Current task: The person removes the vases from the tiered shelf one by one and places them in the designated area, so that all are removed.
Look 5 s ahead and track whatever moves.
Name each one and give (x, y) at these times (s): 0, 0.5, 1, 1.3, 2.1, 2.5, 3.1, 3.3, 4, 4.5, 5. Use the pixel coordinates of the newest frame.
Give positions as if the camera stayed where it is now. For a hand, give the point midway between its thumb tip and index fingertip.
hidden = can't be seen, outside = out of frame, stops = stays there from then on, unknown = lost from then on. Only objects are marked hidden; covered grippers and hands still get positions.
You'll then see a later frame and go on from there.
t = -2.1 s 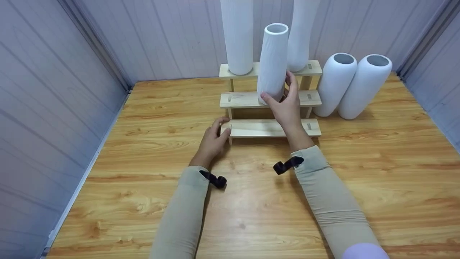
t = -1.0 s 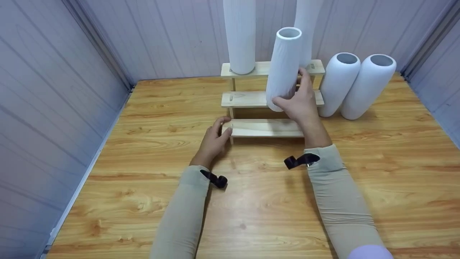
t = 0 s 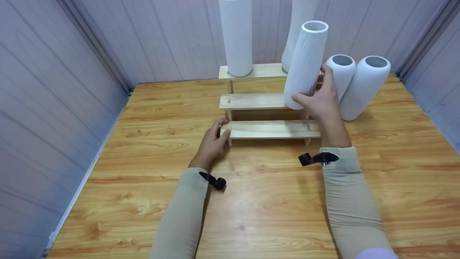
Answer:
white tapered textured vase: (305, 65) (335, 69) (360, 75) (373, 77) (411, 78) (410, 80) (404, 90) (404, 93) (398, 98) (393, 90) (393, 87)
right hand: (303, 77) (329, 81) (354, 86) (366, 87) (400, 89) (400, 91) (396, 98) (395, 101) (392, 104) (385, 99) (384, 96)

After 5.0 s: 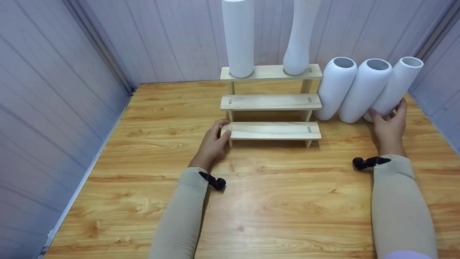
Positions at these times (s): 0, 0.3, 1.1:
right hand: (385, 99) (384, 100) (396, 87)

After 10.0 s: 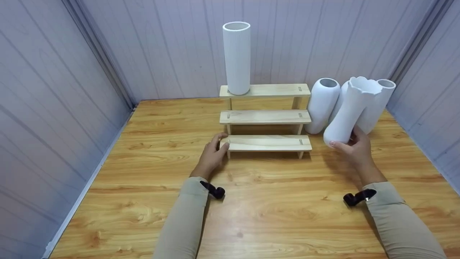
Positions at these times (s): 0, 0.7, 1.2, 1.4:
white vase with scalloped rim: (350, 112) (348, 117) (344, 120) (340, 122)

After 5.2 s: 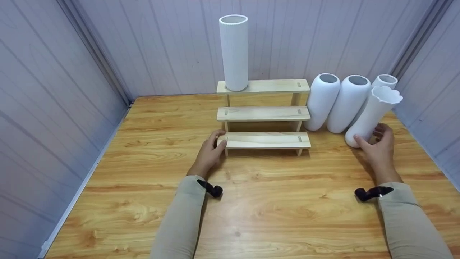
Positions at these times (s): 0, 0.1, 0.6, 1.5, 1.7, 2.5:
right hand: (365, 126) (368, 123) (355, 102) (282, 72) (271, 67) (247, 63)

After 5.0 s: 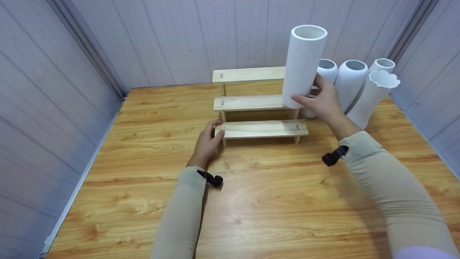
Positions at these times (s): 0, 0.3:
white ribbed cylindrical vase: (302, 67) (316, 76)
right hand: (295, 83) (308, 91)

